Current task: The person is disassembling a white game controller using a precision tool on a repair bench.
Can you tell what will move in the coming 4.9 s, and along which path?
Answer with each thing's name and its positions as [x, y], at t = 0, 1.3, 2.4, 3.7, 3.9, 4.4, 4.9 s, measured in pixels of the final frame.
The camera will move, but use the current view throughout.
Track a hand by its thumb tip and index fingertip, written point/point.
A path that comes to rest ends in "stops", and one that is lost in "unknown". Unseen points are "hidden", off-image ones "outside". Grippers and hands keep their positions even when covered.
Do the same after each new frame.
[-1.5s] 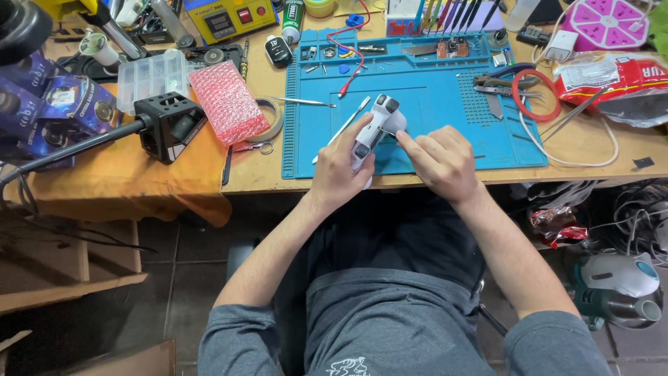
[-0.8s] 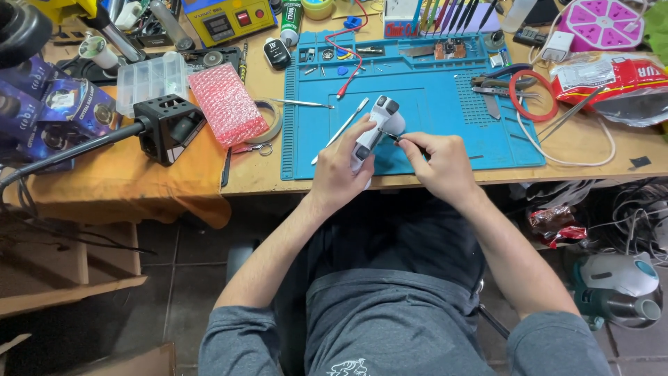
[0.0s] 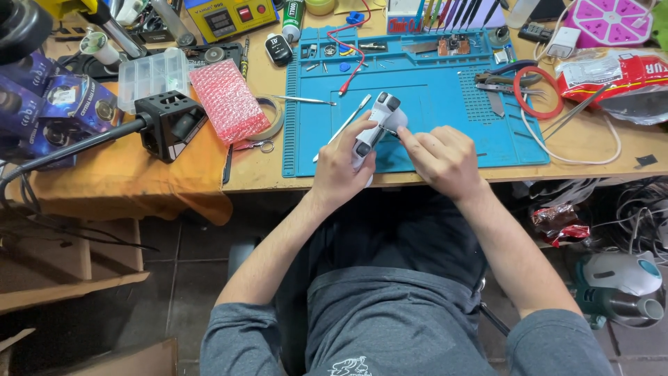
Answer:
black precision screwdriver: [395, 133] [413, 140] [415, 144] [417, 141] [416, 141] [416, 141] [411, 140]

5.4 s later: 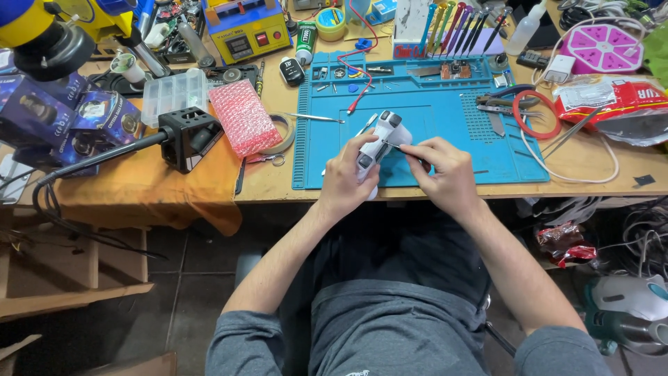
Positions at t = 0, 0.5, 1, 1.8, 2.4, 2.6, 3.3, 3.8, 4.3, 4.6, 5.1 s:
black precision screwdriver: [417, 158] [418, 157] [417, 157] [419, 158] [421, 155] [426, 152] [466, 134] [446, 144] [400, 180] [394, 186] [389, 183]
left hand: [375, 168]/[377, 138] [375, 168]/[377, 139] [375, 169]/[377, 139] [375, 168]/[378, 139] [373, 166]/[372, 136] [373, 166]/[371, 135] [373, 163]/[366, 133] [371, 159]/[356, 130] [381, 165]/[371, 129] [380, 160]/[369, 125] [374, 162]/[364, 123]
right hand: [410, 153]/[402, 150] [412, 153]/[402, 150] [409, 157]/[402, 148] [413, 154]/[403, 150] [413, 154]/[405, 145] [418, 148]/[412, 140] [470, 142]/[457, 130] [440, 146]/[439, 137] [391, 177]/[386, 172] [392, 182]/[383, 176] [390, 181]/[384, 179]

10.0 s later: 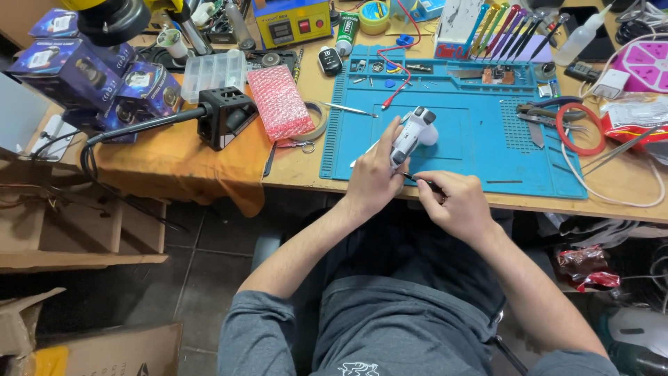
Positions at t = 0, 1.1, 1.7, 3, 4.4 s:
black precision screwdriver: [426, 184] [411, 176] [421, 184] [447, 173] [445, 176]
left hand: [406, 160]/[400, 117] [405, 160]/[395, 117] [405, 160]/[396, 118] [409, 160]/[415, 122] [408, 159]/[413, 122]
right hand: [418, 181]/[414, 177] [423, 177]/[412, 172] [421, 179]/[417, 174] [436, 169]/[432, 163] [443, 170]/[429, 160]

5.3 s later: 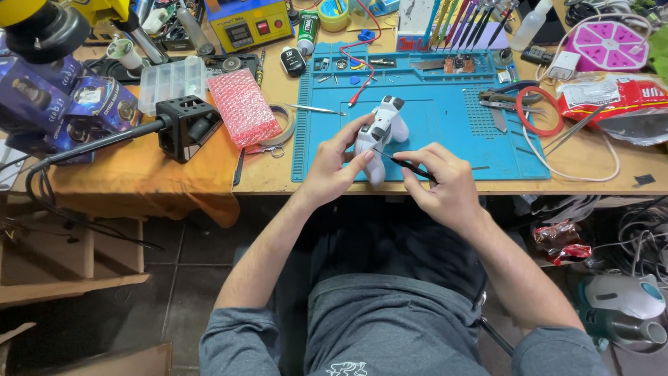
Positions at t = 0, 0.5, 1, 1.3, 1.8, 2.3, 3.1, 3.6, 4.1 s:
white game controller: [380, 132] [368, 129] [348, 111] [332, 101] [333, 104] [359, 117] [372, 129] stops
black precision screwdriver: [413, 168] [449, 126] [428, 142] [391, 136] [420, 112] [467, 99] [407, 180] [395, 182] [392, 184]
left hand: [372, 152]/[373, 115] [354, 138]/[350, 107] [331, 121]/[319, 100] [314, 115]/[298, 97] [315, 116]/[298, 96] [345, 128]/[332, 105] [360, 142]/[352, 114] [360, 150]/[352, 123] [362, 148]/[352, 123]
right hand: [405, 167]/[393, 158] [453, 127]/[441, 118] [411, 150]/[413, 144] [387, 138]/[384, 134] [408, 121]/[416, 118] [455, 107]/[458, 109] [406, 180]/[398, 174] [392, 184]/[386, 181] [390, 186]/[385, 182]

